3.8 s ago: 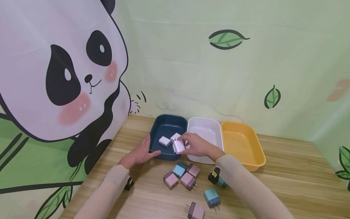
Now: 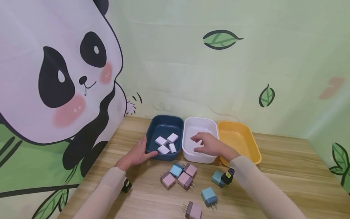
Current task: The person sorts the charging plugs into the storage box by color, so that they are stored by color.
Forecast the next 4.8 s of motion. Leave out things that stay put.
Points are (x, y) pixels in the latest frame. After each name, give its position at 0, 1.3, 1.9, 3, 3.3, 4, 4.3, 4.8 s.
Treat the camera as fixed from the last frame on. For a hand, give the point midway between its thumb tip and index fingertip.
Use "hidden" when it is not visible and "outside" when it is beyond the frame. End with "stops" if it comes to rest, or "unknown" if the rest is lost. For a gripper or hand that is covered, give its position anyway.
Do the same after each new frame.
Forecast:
pink charging plug: (168, 179) (168, 179) (169, 180) (168, 182) (168, 181) (177, 164) (180, 156) (187, 147)
left hand: (152, 140) (171, 163) (171, 176) (168, 178) (170, 177) (179, 161) (182, 155) (187, 146)
right hand: (189, 142) (206, 145) (207, 144) unknown

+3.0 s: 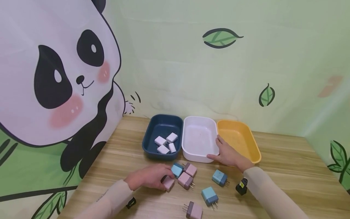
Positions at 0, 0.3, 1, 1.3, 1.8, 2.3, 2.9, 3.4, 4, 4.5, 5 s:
pink charging plug: (168, 182) (168, 181) (177, 164) (180, 156) (186, 147) (191, 142) (195, 141) (194, 140) (193, 141) (193, 139) (194, 144)
left hand: (168, 178) (170, 177) (179, 161) (182, 155) (187, 145) (192, 140) (195, 140) (194, 139) (193, 139) (192, 137) (189, 142)

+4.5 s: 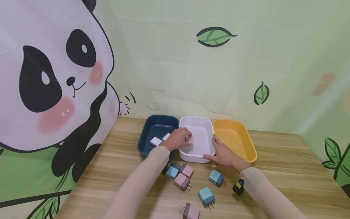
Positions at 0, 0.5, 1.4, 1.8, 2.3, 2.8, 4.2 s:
pink charging plug: (191, 212) (191, 212) (191, 212) (192, 212) (192, 212) (192, 212) (190, 168)
left hand: (189, 137) (185, 143) (192, 184) (192, 199) (192, 204) (191, 205) (190, 165)

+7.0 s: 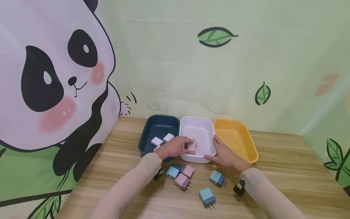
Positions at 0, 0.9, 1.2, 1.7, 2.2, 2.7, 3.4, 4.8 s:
pink charging plug: (182, 181) (182, 181) (182, 181) (184, 181) (183, 181) (182, 181) (183, 178) (192, 142)
left hand: (189, 144) (187, 156) (184, 168) (183, 175) (182, 176) (181, 176) (182, 174) (190, 139)

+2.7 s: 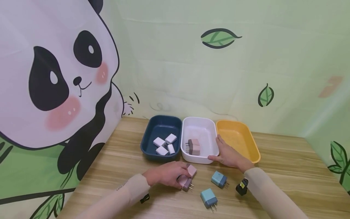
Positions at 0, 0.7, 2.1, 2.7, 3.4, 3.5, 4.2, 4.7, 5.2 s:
pink charging plug: (184, 181) (185, 179) (194, 142) (200, 145) (201, 144) (202, 143) (203, 142) stops
left hand: (183, 176) (184, 175) (193, 140) (198, 142) (199, 140) (199, 140) (199, 138) stops

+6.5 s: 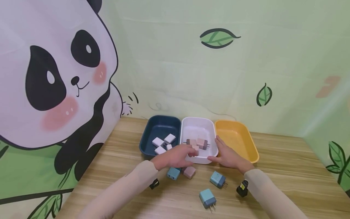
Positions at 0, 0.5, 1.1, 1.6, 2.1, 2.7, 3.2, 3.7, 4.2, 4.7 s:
pink charging plug: (189, 172) (190, 170) (190, 171) (191, 172) (191, 173) (193, 169) (193, 163) (193, 156) (192, 147) (194, 144)
left hand: (192, 156) (191, 165) (190, 168) (190, 168) (190, 168) (192, 166) (194, 160) (193, 153) (193, 145) (195, 142)

